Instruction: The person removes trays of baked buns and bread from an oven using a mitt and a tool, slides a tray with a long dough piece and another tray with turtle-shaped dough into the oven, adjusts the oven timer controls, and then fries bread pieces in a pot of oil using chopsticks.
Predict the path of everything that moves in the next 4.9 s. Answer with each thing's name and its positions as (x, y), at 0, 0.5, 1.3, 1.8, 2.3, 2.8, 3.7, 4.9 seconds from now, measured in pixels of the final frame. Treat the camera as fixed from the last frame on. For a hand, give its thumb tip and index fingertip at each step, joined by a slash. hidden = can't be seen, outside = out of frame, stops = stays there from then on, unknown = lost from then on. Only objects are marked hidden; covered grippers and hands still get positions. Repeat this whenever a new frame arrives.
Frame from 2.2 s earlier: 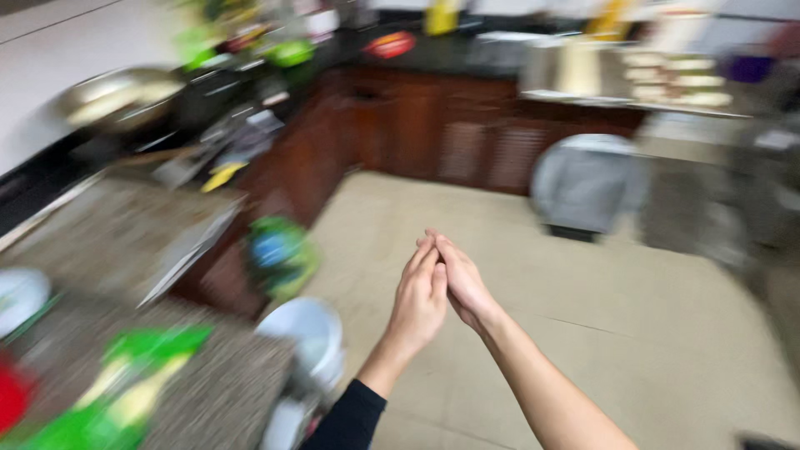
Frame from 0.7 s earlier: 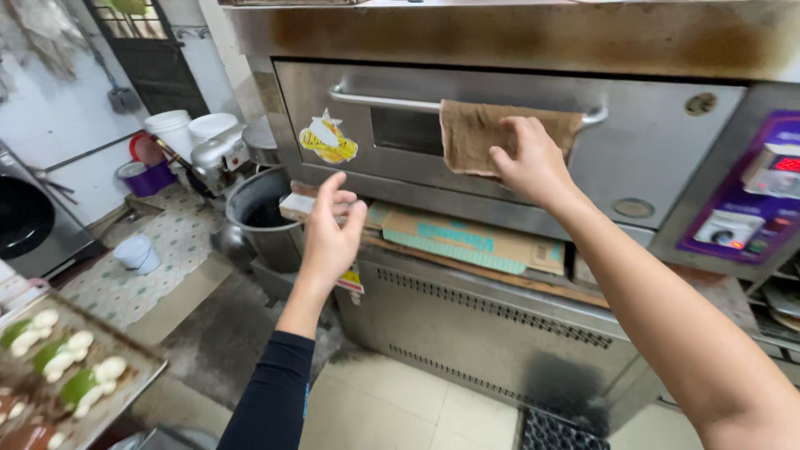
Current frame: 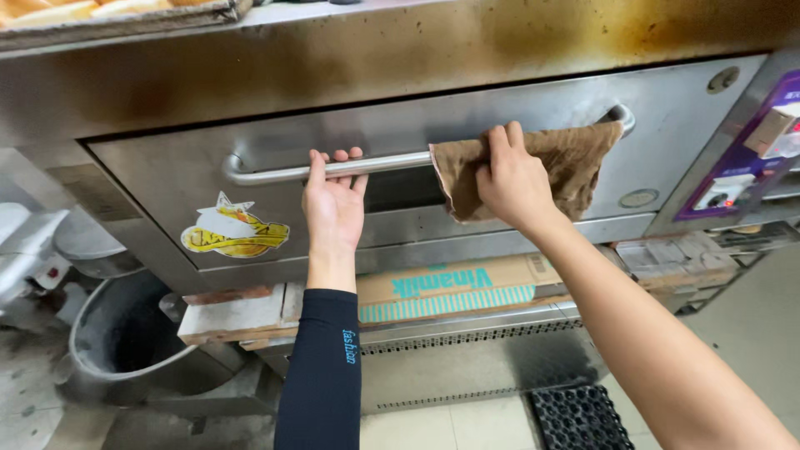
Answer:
steel oven door with bar handle: (431, 175) (423, 187) (442, 161) (421, 174) (421, 174) (421, 174) (371, 182) (410, 237)
black and red pliers: hidden hidden outside outside outside (471, 42) (546, 174) (449, 238)
blue oven mitt: hidden hidden outside outside (386, 28) outside (325, 168) (372, 321)
left hand: (310, 154)/(325, 159) (337, 215)/(347, 224) (362, 148)/(372, 151) (395, 155)/(401, 174) (401, 19)/(375, 21) outside (303, 165)/(313, 152) (358, 312)/(366, 299)
right hand: (485, 162)/(490, 138) (480, 234)/(487, 210) (470, 127)/(475, 102) (409, 9)/(436, 8) outside (496, 58)/(480, 86) (556, 184)/(550, 211) (453, 219)/(466, 249)

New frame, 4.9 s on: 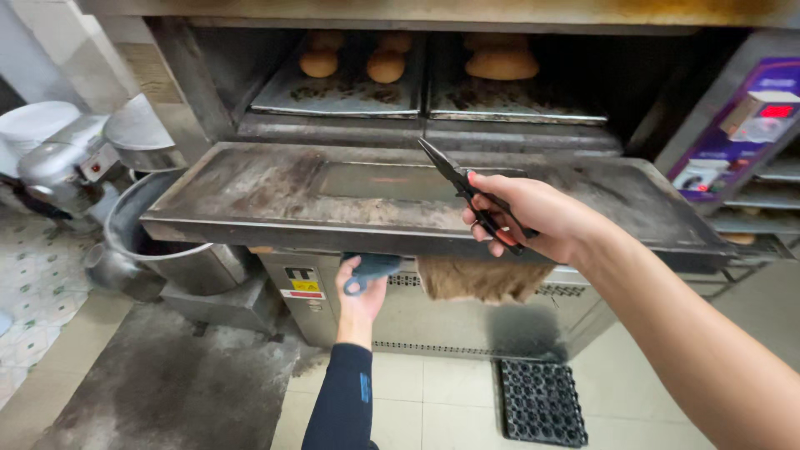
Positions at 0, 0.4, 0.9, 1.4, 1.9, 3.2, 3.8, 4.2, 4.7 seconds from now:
steel oven door with bar handle: (422, 190) (476, 240) stops
black and red pliers: (470, 194) (463, 223) (427, 232) (407, 164) (403, 234) (454, 201) (438, 221) (513, 261) outside
blue oven mitt: (371, 269) (262, 355) (252, 294) (222, 234) (206, 284) (234, 419) outside outside outside
baking tray with four round buns: (344, 85) (344, 85) (344, 85) (370, 114) (340, 173) (279, 297) (273, 358) (322, 392) outside
left hand: (357, 259)/(366, 246) (255, 364)/(251, 350) (222, 314)/(229, 290) (197, 249)/(203, 230) (194, 291)/(185, 275) (248, 380)/(233, 368) outside outside outside
right hand: (476, 175)/(485, 208) (458, 201)/(468, 225) (422, 217)/(430, 233) (400, 153)/(415, 167) (390, 215)/(413, 234) (440, 186)/(460, 203) (423, 220)/(451, 230) (499, 251)/(528, 265) (783, 405)/outside

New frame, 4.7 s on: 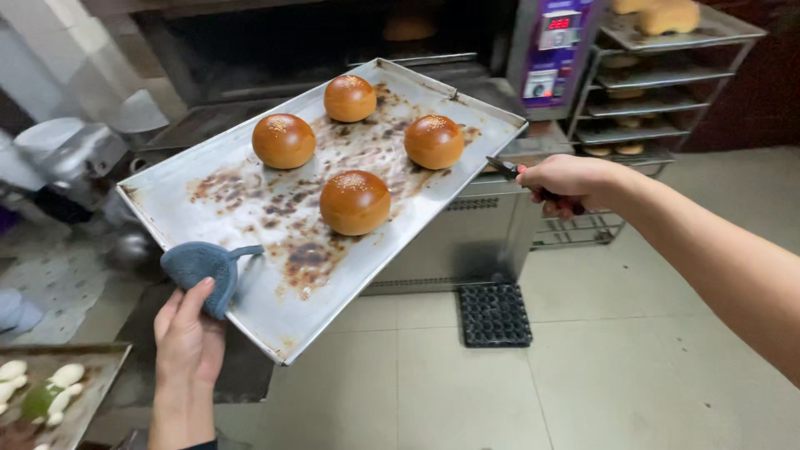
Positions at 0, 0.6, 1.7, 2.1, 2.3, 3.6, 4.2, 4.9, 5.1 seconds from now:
black and red pliers: (525, 179) outside (659, 197) (616, 160) (609, 158) (622, 166) (602, 46) (427, 27) (390, 20)
blue oven mitt: (202, 274) (470, 286) (514, 265) (511, 226) (516, 237) (531, 190) (561, 36) (343, 24) (296, 11)
baking tray with four round buns: (328, 194) (617, 251) (577, 200) (553, 159) (542, 160) (544, 131) (544, 131) hidden hidden
left hand: (208, 283)/(207, 266) (475, 296)/(473, 282) (519, 268)/(511, 267) (517, 228)/(507, 223) (518, 237)/(512, 237) (534, 192)/(530, 191) (561, 42)/(558, 36) (344, 30)/(340, 24) (297, 17)/(295, 13)
right hand: (519, 178)/(535, 193) outside (654, 198)/(659, 206) (613, 161)/(615, 169) (608, 160)/(606, 168) (627, 171)/(624, 179) (605, 49)/(602, 65) (422, 16)/(434, 28) (384, 8)/(394, 16)

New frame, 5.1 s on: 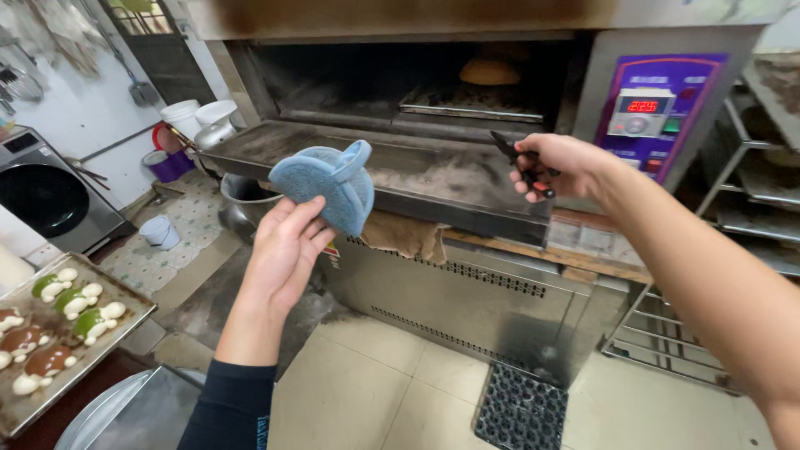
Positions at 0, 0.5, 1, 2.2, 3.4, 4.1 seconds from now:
black and red pliers: (520, 164) (506, 106) (522, 104) (498, 66) (528, 107) (556, 119)
blue oven mitt: (325, 188) (366, 83) (401, 67) (446, 95) (306, 166) (294, 182)
baking tray with two oval loaves: (478, 93) (478, 93) (503, 70) (480, 39) (397, 121) (398, 129)
left hand: (317, 199)/(327, 186) (359, 89)/(367, 81) (393, 69)/(403, 66) (446, 98)/(450, 97) (308, 166)/(311, 166) (296, 185)/(300, 182)
right hand: (519, 144)/(526, 163) (503, 98)/(508, 108) (518, 98)/(525, 104) (496, 57)/(498, 82) (515, 105)/(532, 112) (549, 115)/(566, 129)

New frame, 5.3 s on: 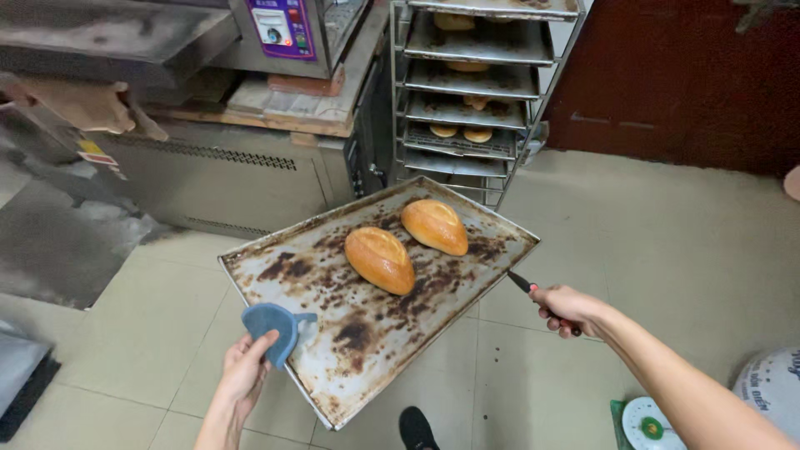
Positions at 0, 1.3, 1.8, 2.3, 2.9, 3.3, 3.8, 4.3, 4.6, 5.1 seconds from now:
black and red pliers: (538, 296) (501, 210) (493, 217) (448, 188) (273, 84) outside outside outside outside outside
blue oven mitt: (271, 331) (401, 257) (420, 203) (385, 211) (204, 154) outside outside outside outside outside
baking tray with two oval loaves: (381, 288) (412, 204) (418, 193) (420, 168) hidden hidden hidden hidden hidden hidden
left hand: (274, 338)/(276, 332) (399, 263)/(396, 264) (419, 207)/(416, 212) (381, 221)/(381, 220) (198, 196)/(193, 184) outside outside outside outside outside
right hand: (528, 292)/(542, 311) (503, 216)/(505, 228) (495, 224)/(500, 237) (452, 201)/(454, 209) (284, 111)/(295, 132) outside/(188, 18) outside outside outside outside

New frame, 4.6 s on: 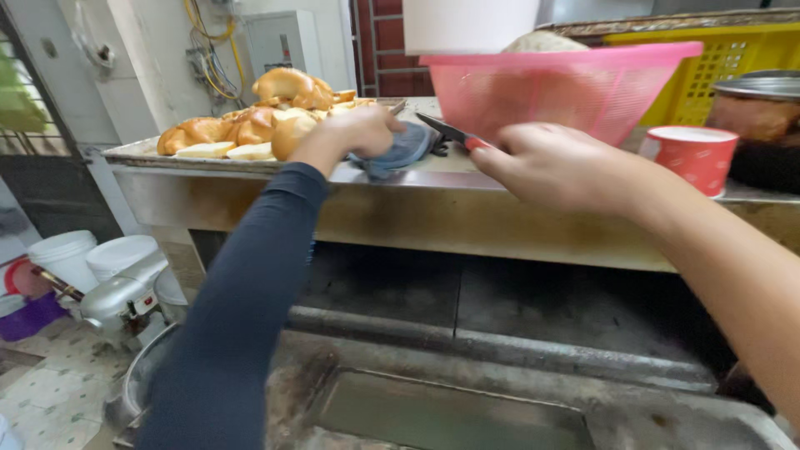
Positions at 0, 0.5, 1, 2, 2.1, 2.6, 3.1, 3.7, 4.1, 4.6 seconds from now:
black and red pliers: (460, 138) (400, 140) (368, 130) hidden hidden hidden hidden hidden hidden hidden
blue oven mitt: (398, 148) (335, 155) (335, 155) hidden hidden hidden hidden hidden hidden hidden
baking tray with long dough: hidden hidden hidden hidden hidden outside outside outside outside (244, 175)
left hand: (378, 140)/(407, 131) (246, 165)/(280, 142) (146, 327)/(187, 295) outside outside outside outside unknown
right hand: (482, 161)/(510, 173) (409, 152)/(419, 146) (234, 279)/(227, 249) outside outside outside outside outside (185, 349)/(181, 362) (422, 230)/(412, 240)

